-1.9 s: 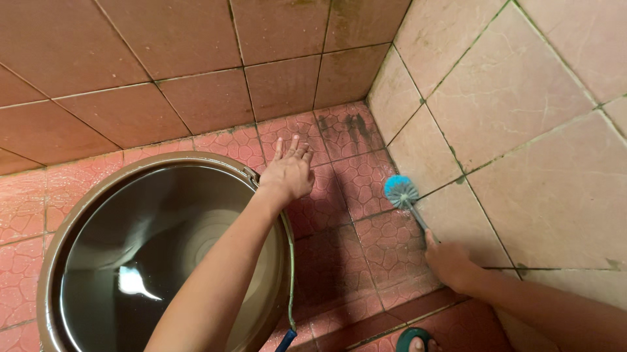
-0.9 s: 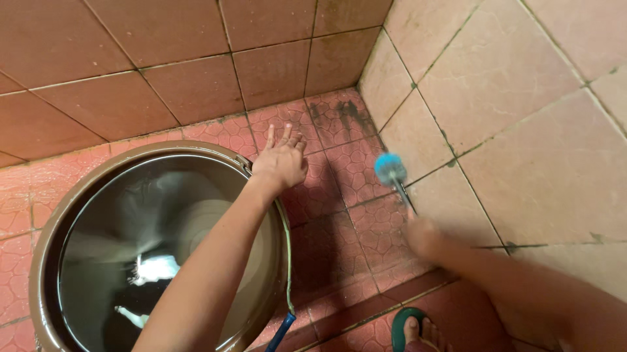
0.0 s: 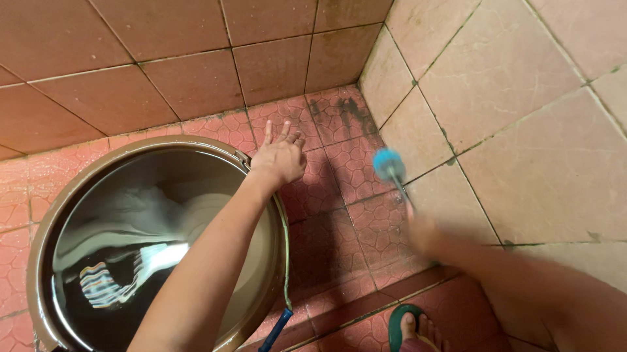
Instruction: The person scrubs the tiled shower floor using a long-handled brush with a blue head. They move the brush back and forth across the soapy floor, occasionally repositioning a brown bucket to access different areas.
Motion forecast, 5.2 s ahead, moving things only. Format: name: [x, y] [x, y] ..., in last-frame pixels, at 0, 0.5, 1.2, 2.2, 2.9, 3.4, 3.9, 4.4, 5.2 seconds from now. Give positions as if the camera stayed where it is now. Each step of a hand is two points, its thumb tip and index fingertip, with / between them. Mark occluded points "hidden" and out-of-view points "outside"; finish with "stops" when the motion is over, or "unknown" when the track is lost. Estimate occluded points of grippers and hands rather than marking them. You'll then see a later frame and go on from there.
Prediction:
long-handled brush with blue head: [395, 178] [370, 125] [377, 122] [400, 178] [408, 181] [428, 224] [403, 169] [427, 234] [423, 213]
left hand: [301, 157]/[301, 138] [300, 156]/[303, 141] [304, 160]/[305, 146] [301, 163]/[304, 154] [335, 194]/[339, 181] [338, 191]/[345, 175] [338, 195]/[343, 179] [335, 187]/[338, 166] [340, 190]/[337, 170]
right hand: [414, 233]/[413, 217] [402, 142]/[386, 138] [359, 70]/[373, 92] [405, 200]/[405, 198] [427, 218]/[427, 212] [470, 283]/[454, 252] [422, 213]/[419, 199] [461, 290]/[451, 264] [450, 266]/[441, 240]

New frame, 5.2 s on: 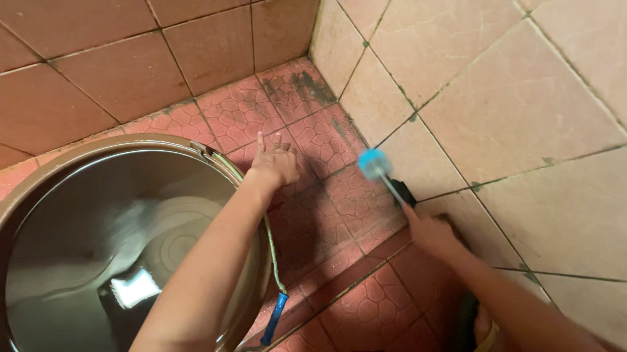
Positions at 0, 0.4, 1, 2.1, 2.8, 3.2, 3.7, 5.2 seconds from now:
long-handled brush with blue head: [383, 177] [366, 151] [355, 140] [346, 142] [334, 104] [317, 75] [353, 132] [321, 87]
left hand: [296, 170]/[291, 151] [294, 169]/[286, 154] [294, 171]/[288, 156] [280, 151]/[275, 123] [272, 134]/[261, 111] [266, 137]/[256, 114] [267, 137]/[259, 114] [243, 133]/[246, 105]
right hand: [416, 221]/[404, 199] [400, 191]/[393, 178] [379, 179]/[380, 173] [380, 182]/[370, 162] [356, 128]/[357, 126] [334, 95]/[345, 103] [378, 157]/[379, 151] [345, 124]/[342, 114]

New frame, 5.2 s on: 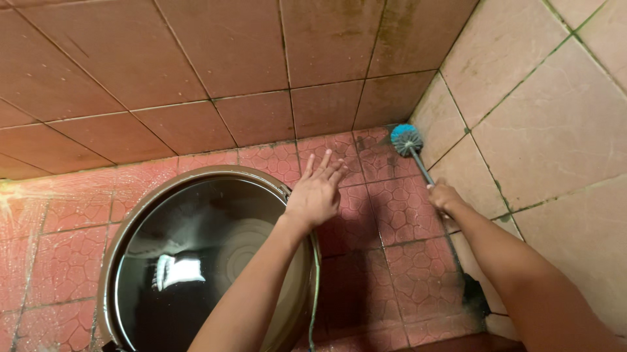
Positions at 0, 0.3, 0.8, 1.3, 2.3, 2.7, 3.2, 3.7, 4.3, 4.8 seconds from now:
long-handled brush with blue head: [413, 153] [373, 181] [408, 179] [350, 214] [344, 218] [418, 185] [380, 207] [333, 191] [407, 158] [323, 163]
left hand: [332, 190]/[343, 167] [332, 191]/[343, 171] [332, 191]/[342, 173] [335, 197]/[341, 174] [334, 195]/[342, 172] [330, 192]/[342, 170] [330, 191]/[343, 169] [313, 181]/[328, 147] [271, 168]/[269, 144] [270, 168]/[268, 143]
right hand: [427, 195]/[427, 183] [389, 229]/[388, 225] [429, 223]/[430, 224] [376, 244]/[379, 244] [371, 246]/[369, 248] [419, 237]/[424, 241] [415, 252]/[416, 254] [365, 230]/[370, 235] [399, 198]/[401, 203] [352, 191]/[355, 195]

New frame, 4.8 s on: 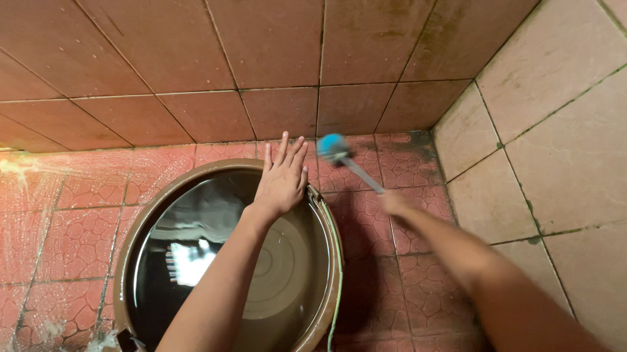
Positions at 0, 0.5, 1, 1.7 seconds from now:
long-handled brush with blue head: [348, 163] [419, 155] [400, 158] [268, 144]
left hand: [304, 169]/[304, 142] [304, 170]/[306, 141] [301, 170]/[295, 141] [254, 151]/[243, 125]
right hand: [377, 195]/[379, 199] [419, 196]/[420, 197] [426, 188]/[432, 191] [308, 154]/[314, 153]

